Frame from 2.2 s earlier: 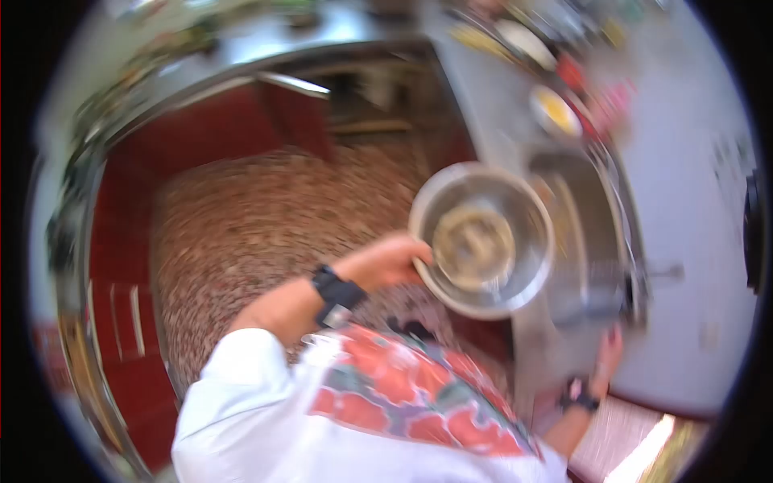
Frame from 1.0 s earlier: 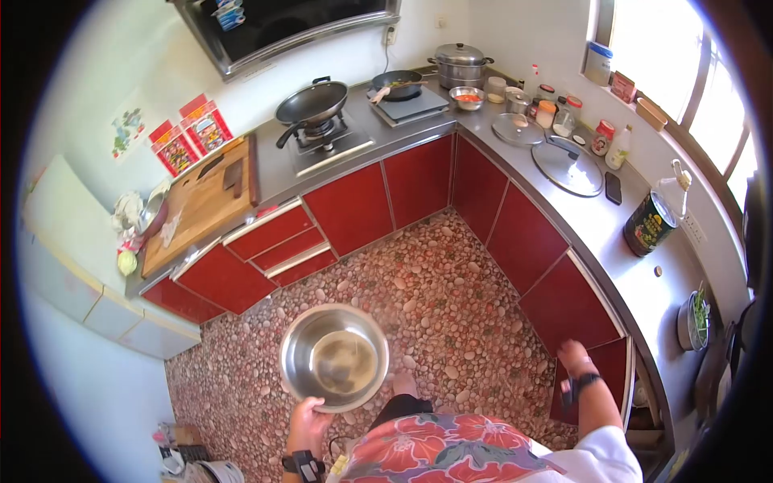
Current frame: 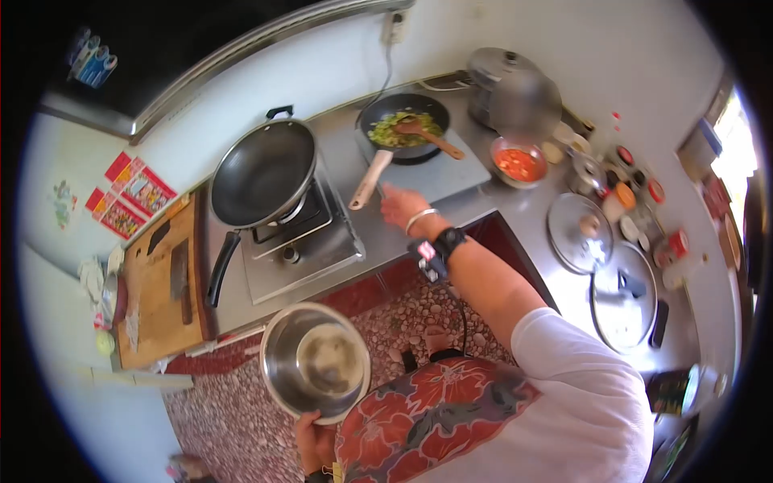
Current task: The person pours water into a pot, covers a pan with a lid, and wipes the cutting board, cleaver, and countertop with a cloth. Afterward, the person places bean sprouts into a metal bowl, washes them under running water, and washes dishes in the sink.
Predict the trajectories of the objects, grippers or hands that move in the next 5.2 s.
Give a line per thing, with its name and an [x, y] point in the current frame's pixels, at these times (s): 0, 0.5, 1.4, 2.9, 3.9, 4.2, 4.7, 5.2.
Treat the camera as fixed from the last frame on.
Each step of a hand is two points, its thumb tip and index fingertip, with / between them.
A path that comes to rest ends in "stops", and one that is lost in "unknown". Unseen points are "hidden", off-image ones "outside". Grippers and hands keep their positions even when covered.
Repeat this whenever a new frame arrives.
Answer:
wide-rimmed steel basin: [315, 363] [358, 268] [393, 161] [382, 39] [382, 39] [382, 39] [382, 39] hidden
black frying pan with vegetables: [405, 126] [417, 120] [556, 250] [701, 145] [699, 226] stops
left hand: [318, 411]/[318, 394] [341, 306]/[345, 294] [384, 170]/[385, 170] [415, 60]/[421, 66] [421, 74]/[425, 80] [416, 79]/[418, 85] [431, 81]/[437, 85] [493, 107]/[498, 116]
right hand: [387, 186]/[386, 192] [425, 165]/[428, 168] [522, 308]/[526, 307] [659, 120]/[658, 123] [642, 176]/[636, 176] [593, 129]/[586, 132] [587, 150]/[580, 152] [546, 347]/[543, 349]

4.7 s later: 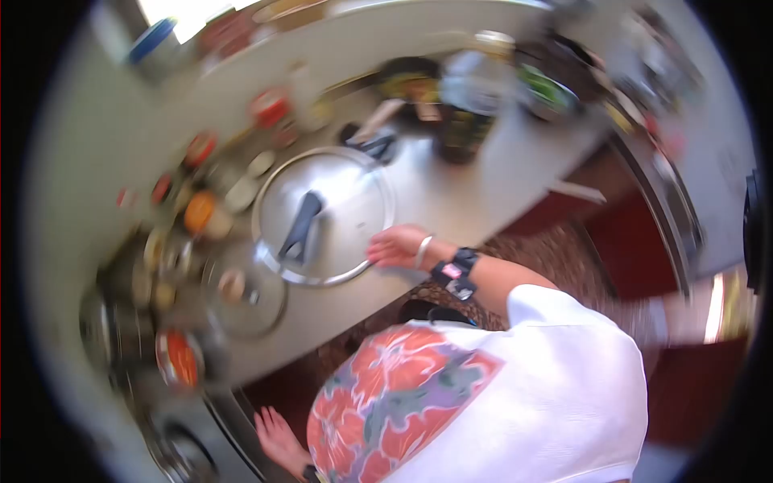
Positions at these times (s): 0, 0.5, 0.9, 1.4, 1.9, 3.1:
steel mixing bowl: [546, 99] [546, 99] [546, 99] [546, 99] [551, 102] [665, 198]
metal colander of leafy greens: [546, 91] [546, 91] [546, 91] [546, 91] [559, 91] [512, 73]
left hand: [258, 424]/[258, 413] [310, 359]/[313, 348] [530, 262]/[522, 255] [582, 105]/[570, 115] [556, 91]/[555, 97] [517, 88]/[509, 100]
right hand: [377, 238]/[374, 246] [567, 294]/[561, 293] [639, 341]/[634, 341] [662, 271]/[658, 271] [648, 191]/[645, 192] [687, 220]/[683, 220]

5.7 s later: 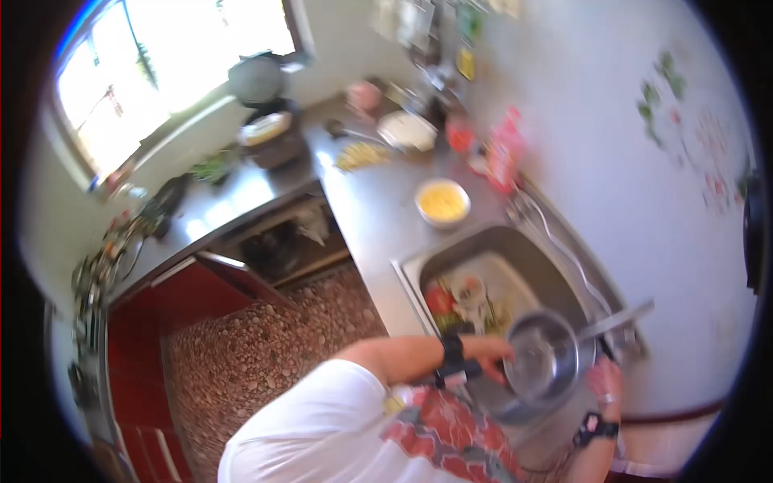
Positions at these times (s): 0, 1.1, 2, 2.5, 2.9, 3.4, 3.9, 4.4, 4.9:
steel mixing bowl: [541, 357] [519, 331] [527, 341] [527, 290] [517, 335] [506, 352] [503, 356] stops
left hand: [497, 379]/[507, 367] [483, 339]/[487, 340] [500, 342]/[503, 337] [485, 301]/[497, 259] [484, 338]/[489, 335] [476, 356]/[480, 356] [477, 366]/[476, 366] stops
right hand: [607, 356]/[599, 362] [531, 378]/[563, 358] [518, 375]/[509, 375] [557, 339]/[555, 333] [550, 383]/[559, 380] [548, 407]/[552, 400] [547, 416]/[546, 411] [553, 410]/[554, 402] [561, 401]/[557, 396]

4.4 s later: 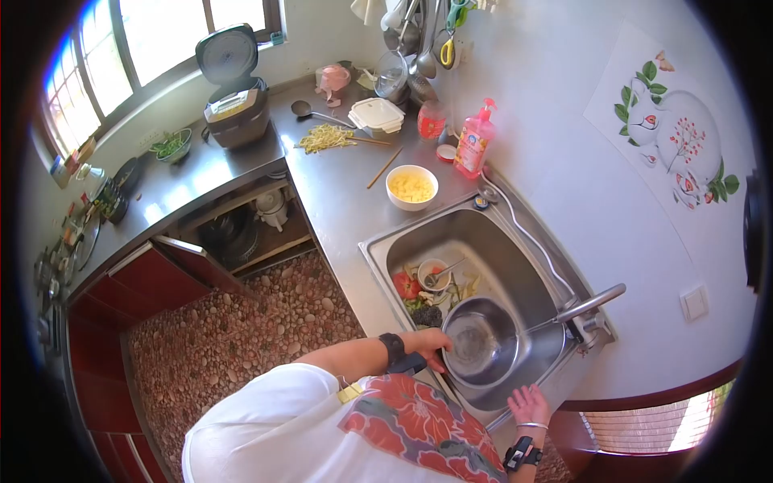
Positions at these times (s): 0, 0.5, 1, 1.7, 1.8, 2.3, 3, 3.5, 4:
right hand: [536, 392]/[534, 384] [542, 383]/[536, 378] [547, 382]/[545, 376] [597, 346]/[607, 335] [602, 339]/[612, 328] [597, 340]/[607, 327] [596, 340]/[607, 326] [594, 341]/[607, 326] [580, 346]/[594, 333]

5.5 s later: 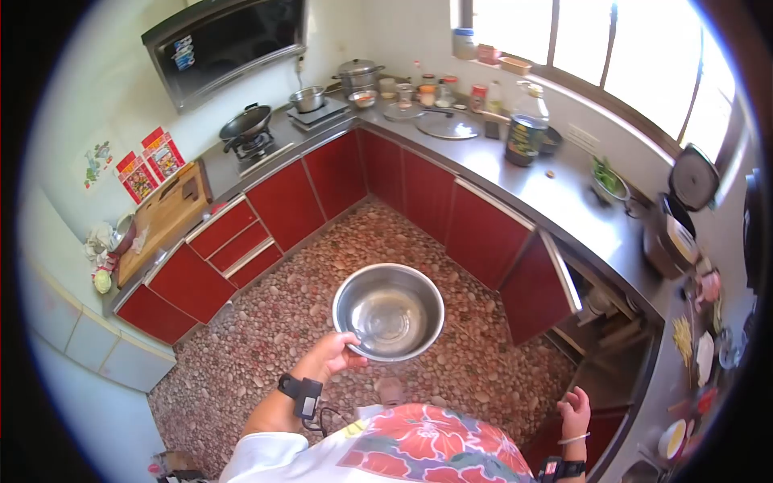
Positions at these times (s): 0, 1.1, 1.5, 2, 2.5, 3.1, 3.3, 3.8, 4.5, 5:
steel mixing bowl: [388, 313] [286, 108] [282, 76] [288, 67] [295, 55] [283, 63] [274, 74] [270, 81] [368, 123] [501, 189]
left hand: [357, 338]/[364, 335] [280, 117]/[282, 118] [277, 83]/[279, 86] [286, 75]/[283, 77] [288, 67]/[278, 61] [276, 79]/[269, 81] [265, 92]/[259, 95] [261, 100]/[259, 104] [344, 125]/[348, 128] [424, 139]/[427, 140]
right hand: [565, 405]/[574, 389] [406, 160]/[402, 154] [373, 138]/[372, 134] [356, 112]/[355, 111] [346, 105]/[342, 104] [350, 101]/[347, 92] [347, 99]/[342, 93] [338, 100]/[337, 96] [388, 123]/[391, 134] [492, 193]/[493, 193]

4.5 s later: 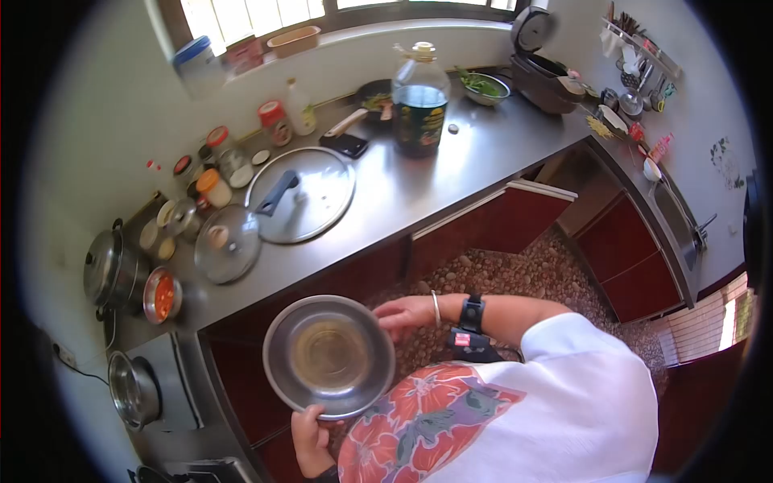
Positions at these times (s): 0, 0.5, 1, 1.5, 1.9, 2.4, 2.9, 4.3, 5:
steel mixing bowl: [329, 357] [522, 203] [506, 140] [495, 134] stops
small glass lid with wooden knob: [226, 244] [226, 244] [226, 244] [224, 253] [219, 199] [352, 73] [379, 88] [331, 188] hidden
large glass lid with black handle: [300, 194] [300, 194] [300, 194] [300, 194] [300, 194] [300, 194] [300, 194] [227, 387] outside
left hand: [319, 407]/[321, 397] [448, 268]/[414, 260] [258, 290]/[247, 292] [224, 234]/[221, 241] [199, 210]/[194, 211] [353, 68]/[350, 69] [379, 79]/[374, 76] [225, 433]/[194, 413] unknown
right hand: [380, 322]/[371, 320] [550, 222]/[543, 219] [523, 143]/[518, 159] [502, 180]/[498, 188] [505, 188]/[505, 191] [523, 203]/[521, 207] [524, 227]/[521, 233] [392, 288]/[391, 287] [354, 380]/[356, 376]

